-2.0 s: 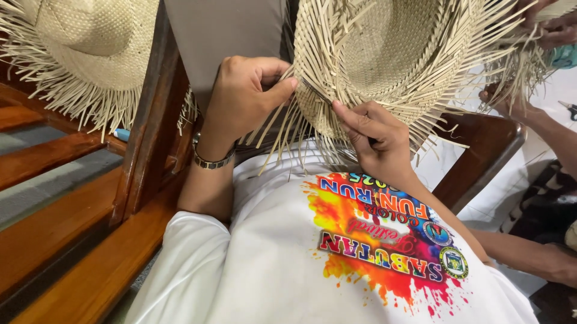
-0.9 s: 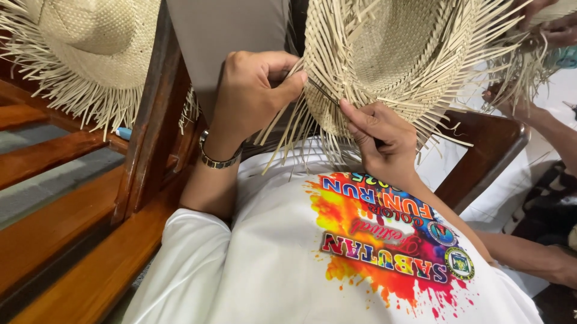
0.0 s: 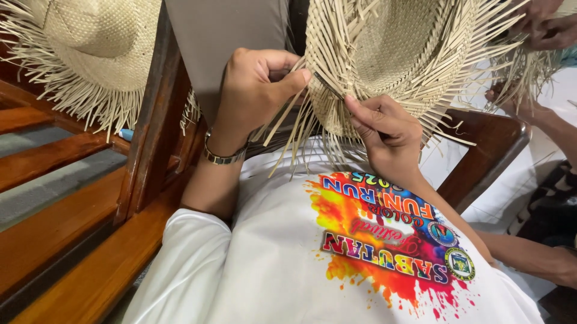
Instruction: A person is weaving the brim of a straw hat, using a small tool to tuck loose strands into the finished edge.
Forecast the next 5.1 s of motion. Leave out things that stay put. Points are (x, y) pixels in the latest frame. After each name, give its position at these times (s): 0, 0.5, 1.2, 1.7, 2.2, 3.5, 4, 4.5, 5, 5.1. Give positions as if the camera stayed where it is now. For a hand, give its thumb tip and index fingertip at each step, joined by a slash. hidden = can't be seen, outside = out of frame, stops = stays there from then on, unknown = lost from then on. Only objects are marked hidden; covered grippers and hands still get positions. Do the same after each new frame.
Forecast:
woven straw hat with fringed brim: (393, 58) (391, 58) (383, 66) (389, 71) (391, 75) (378, 79) (397, 77) (403, 80) (406, 75) (405, 75)
small wooden-handled weaving tool: (341, 95) (338, 96) (329, 101) (335, 104) (338, 108) (337, 111) (333, 117) (342, 106) stops
left hand: (307, 71)/(303, 86) (308, 74)/(304, 93) (300, 82)/(281, 107) (311, 89)/(305, 109) (315, 91)/(288, 117) (314, 108)/(296, 122) (329, 91)/(312, 106) (304, 113)/(324, 113) (318, 103)/(317, 104) (322, 96)/(318, 96)
right hand: (352, 117)/(351, 100) (345, 123)/(347, 102) (348, 125)/(336, 109) (355, 124)/(346, 111) (358, 129)/(348, 114) (352, 123)/(347, 119) (351, 122)/(341, 119) (350, 119)/(350, 109) stops

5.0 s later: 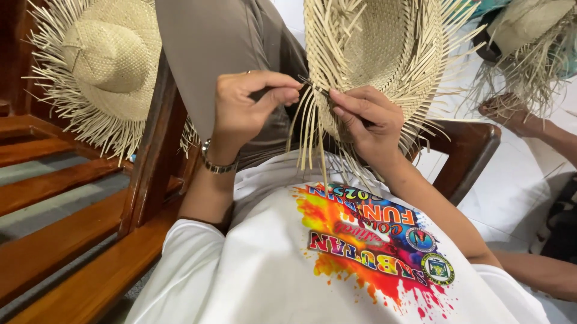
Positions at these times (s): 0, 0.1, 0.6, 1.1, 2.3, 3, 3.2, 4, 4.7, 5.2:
woven straw hat with fringed brim: (375, 56) (375, 57) (374, 59) (376, 60) (375, 61) (364, 61) (364, 62) (364, 57) (348, 53) (344, 56)
small wooden-handled weaving tool: (327, 93) (327, 94) (327, 94) (327, 94) (326, 95) (317, 102) (320, 102) (318, 98) (325, 98) (337, 100)
left hand: (299, 87)/(297, 89) (302, 83)/(299, 84) (299, 80)/(300, 77) (301, 79)/(301, 76) (300, 74)/(290, 60) (295, 93)/(300, 100) (293, 91)/(299, 99) (286, 87)/(289, 84) (269, 74)/(268, 66) (269, 75)/(271, 66)
right hand: (334, 106)/(333, 93) (334, 106)/(333, 93) (336, 106)/(332, 95) (336, 107)/(333, 95) (336, 108)/(333, 96) (333, 115)/(324, 102) (336, 116)/(324, 106) (341, 112)/(322, 101) (351, 111)/(333, 100) (363, 111)/(343, 101)

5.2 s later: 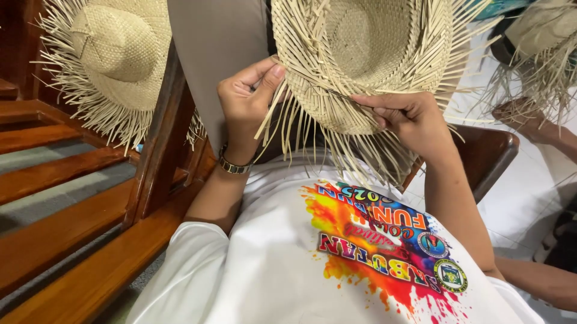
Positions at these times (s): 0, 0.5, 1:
right hand: (377, 110)/(357, 99) (377, 111)/(358, 102) (352, 112)/(352, 99)

